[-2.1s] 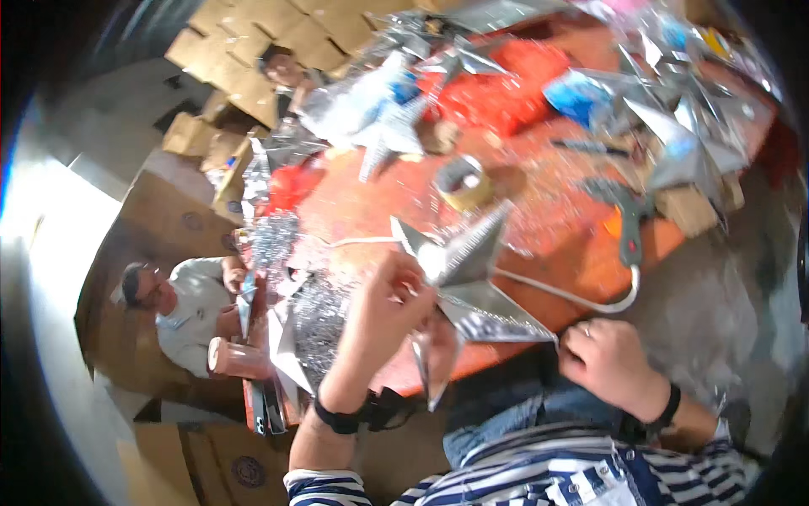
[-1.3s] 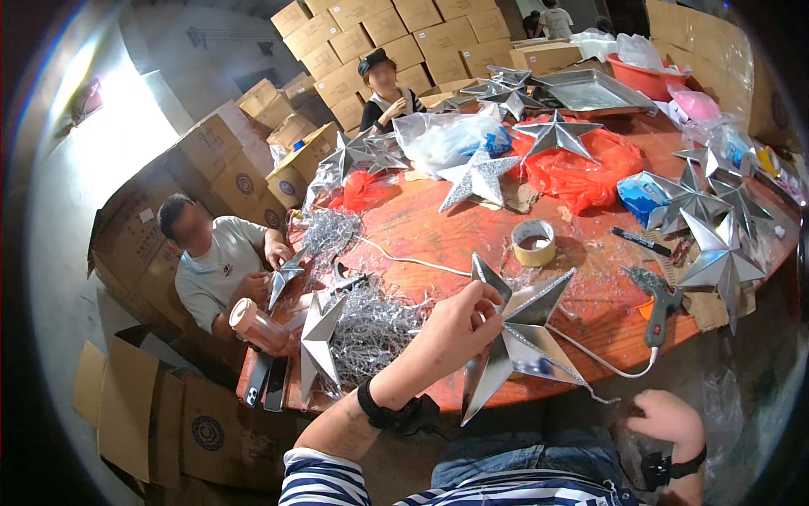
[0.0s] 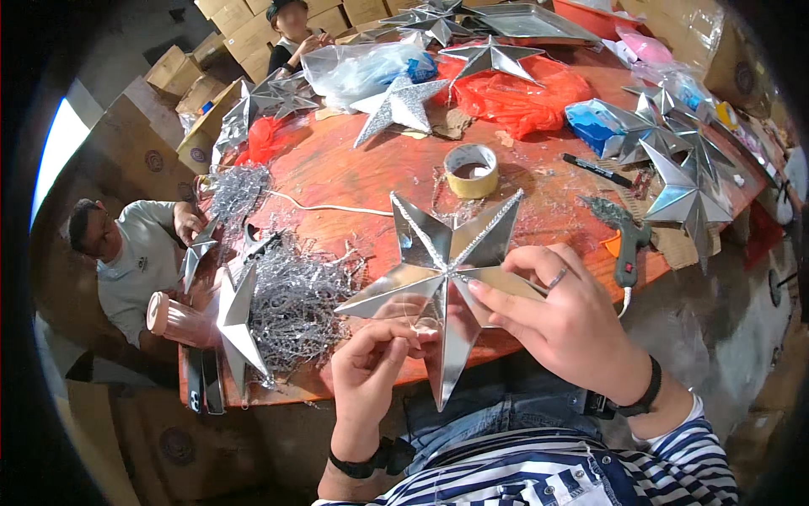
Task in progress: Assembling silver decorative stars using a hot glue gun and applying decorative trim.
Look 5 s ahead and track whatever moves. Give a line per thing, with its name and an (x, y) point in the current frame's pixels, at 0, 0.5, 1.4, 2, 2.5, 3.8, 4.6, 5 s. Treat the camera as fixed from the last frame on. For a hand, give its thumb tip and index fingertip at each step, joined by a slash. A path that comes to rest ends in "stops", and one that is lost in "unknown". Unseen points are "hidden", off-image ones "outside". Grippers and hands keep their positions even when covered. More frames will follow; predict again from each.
silver tinsel trim strip: (490, 300) (480, 279) (481, 283) (517, 298) stops
left hand: (404, 336)/(411, 335) (464, 319)/(418, 257) (468, 325)/(416, 259) (464, 321)/(447, 273) (303, 297)/(317, 309) (333, 349)/(339, 340) (374, 471)/(357, 454) (357, 456)/(350, 457)
right hand: (507, 316)/(493, 290) (498, 308)/(482, 284) (503, 308)/(478, 281) (645, 248)/(640, 259) (707, 258)/(701, 258) (733, 278)/(732, 290) (711, 208)/(712, 204) (712, 206)/(714, 202)

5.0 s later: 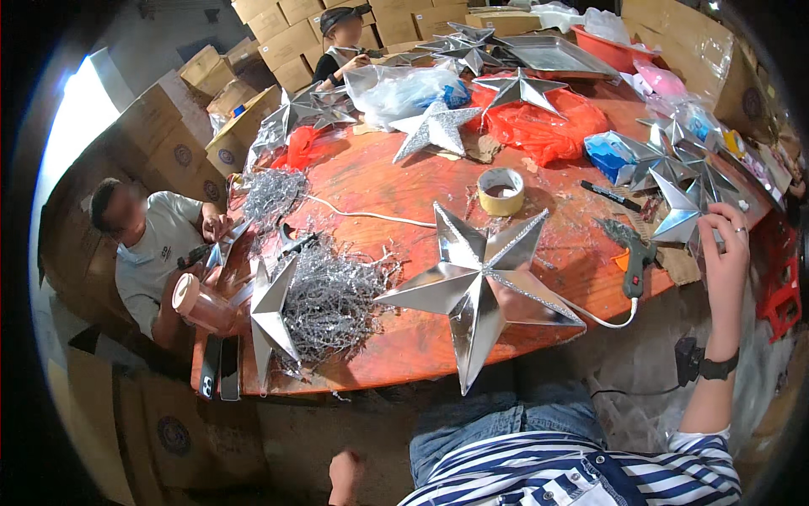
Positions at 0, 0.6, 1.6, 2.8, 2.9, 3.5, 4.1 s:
silver tinsel trim strip: (537, 300) (537, 300) (537, 300) (537, 300) (537, 300) (539, 300) (552, 276)
left hand: (363, 460)/(356, 461) (377, 446)/(376, 444) (409, 420)/(407, 414) (439, 351)/(421, 317) (439, 353)/(422, 319) (438, 319)/(457, 326) (462, 301)/(468, 300)
right hand: (707, 224)/(709, 222) (727, 236)/(735, 228) (783, 304)/(780, 301) (714, 321)/(706, 331) (713, 321)/(705, 331) (689, 327)/(688, 328) (700, 326)/(696, 324)

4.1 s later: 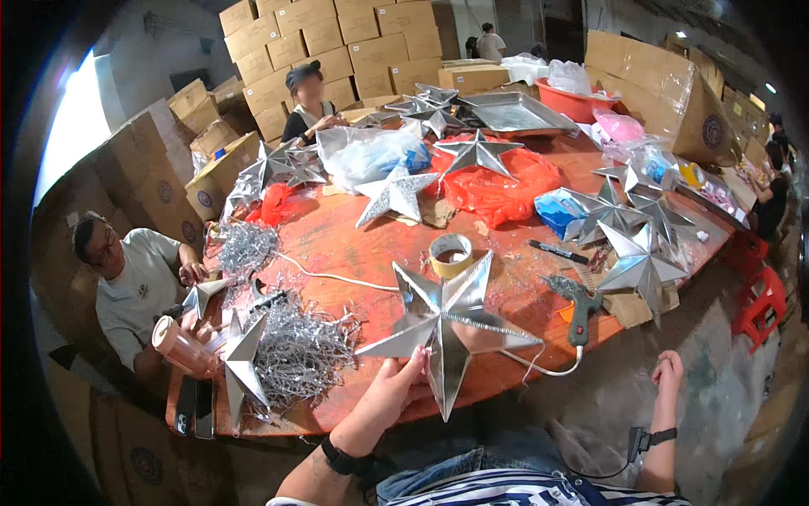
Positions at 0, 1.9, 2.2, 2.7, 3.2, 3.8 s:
large shiny silver star: (441, 315) (464, 304) stops
silver tinsel trim strip: (499, 330) (516, 311) stops
left hand: (418, 353)/(425, 352) (352, 390)/(332, 372) (370, 397)/(359, 382) (411, 439)/(407, 430) (393, 437)/(393, 438) (391, 451)/(381, 449)
right hand: (664, 360)/(661, 359) (673, 284)/(671, 278) (637, 285)/(646, 259) (616, 294)/(618, 275) (613, 297)/(614, 277) (612, 296)/(611, 280)

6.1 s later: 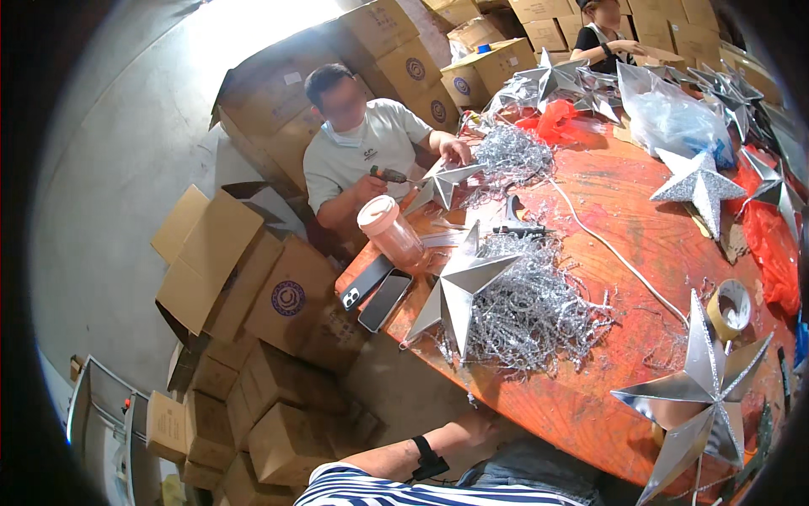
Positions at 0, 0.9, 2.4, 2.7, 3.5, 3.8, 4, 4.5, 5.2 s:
left hand: (496, 429)/(497, 413) (493, 438)/(491, 432) (434, 438)/(441, 427) (523, 312)/(558, 298) (655, 126)/(645, 96) (684, 154)/(674, 152) (674, 149)/(661, 158) (629, 94)/(622, 88) (642, 120)/(642, 113)

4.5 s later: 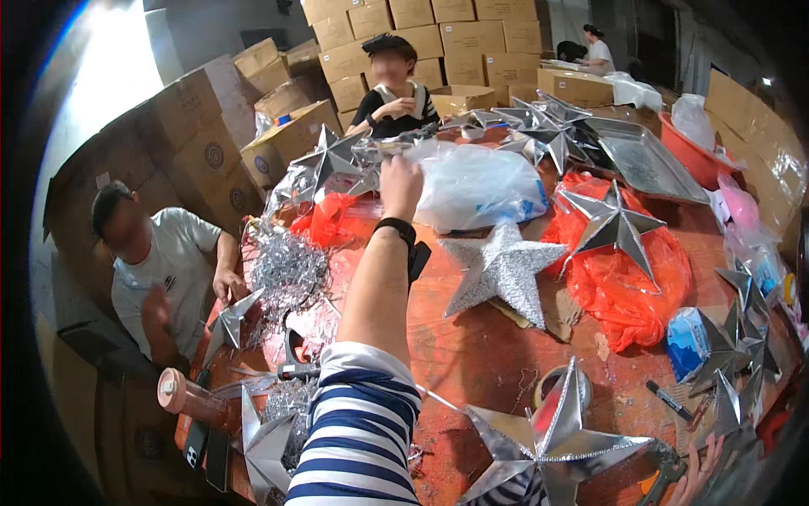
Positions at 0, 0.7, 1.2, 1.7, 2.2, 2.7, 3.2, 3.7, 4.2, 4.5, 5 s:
translucent white plastic bag: (474, 187) (469, 186) (473, 181) (472, 180) (481, 177) (476, 178) (473, 178) (469, 176) (448, 168) (449, 163) (445, 162)
left hand: (413, 163)/(406, 157) (430, 188)/(431, 178) (471, 197)/(467, 191) (474, 177)/(475, 172) (460, 191)/(449, 192) (459, 207)/(443, 202) (432, 197)/(431, 199) (434, 204)/(429, 199) (436, 203)/(429, 204) (412, 193)/(404, 193) (415, 184)/(407, 183)
right hand: (685, 474)/(694, 442) (688, 470)/(695, 439) (688, 472)/(696, 441) (690, 471)/(698, 445) (690, 472)/(697, 446) (689, 473)/(695, 446) (688, 471)/(691, 449) (682, 475)/(686, 453) (673, 477)/(683, 448) stops

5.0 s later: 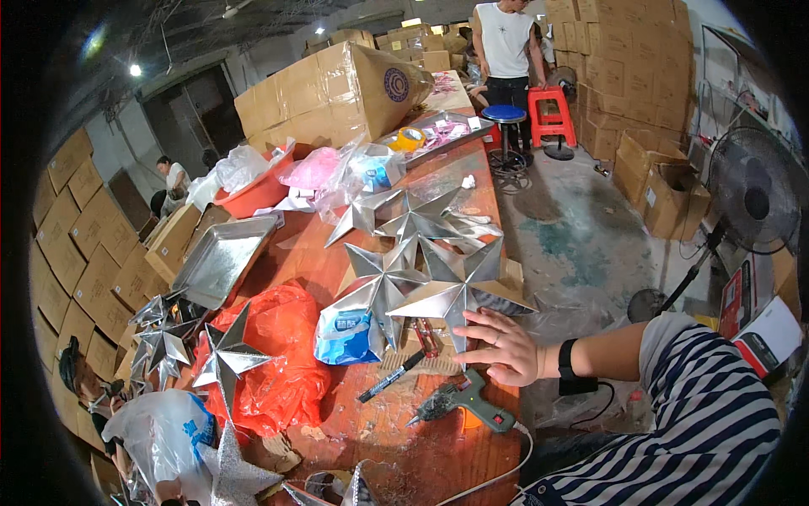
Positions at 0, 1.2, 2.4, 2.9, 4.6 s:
translucent white plastic bag: (162, 436) (161, 432) (165, 432) (167, 430) (172, 459)
left hand: (174, 472)/(172, 476) (190, 485)/(185, 487) (189, 473)/(178, 468) (181, 465)/(176, 468) unknown
right hand: (492, 371)/(460, 359) (489, 370)/(461, 360) (490, 370)/(461, 360) (494, 367)/(465, 356) (489, 354)/(466, 344)

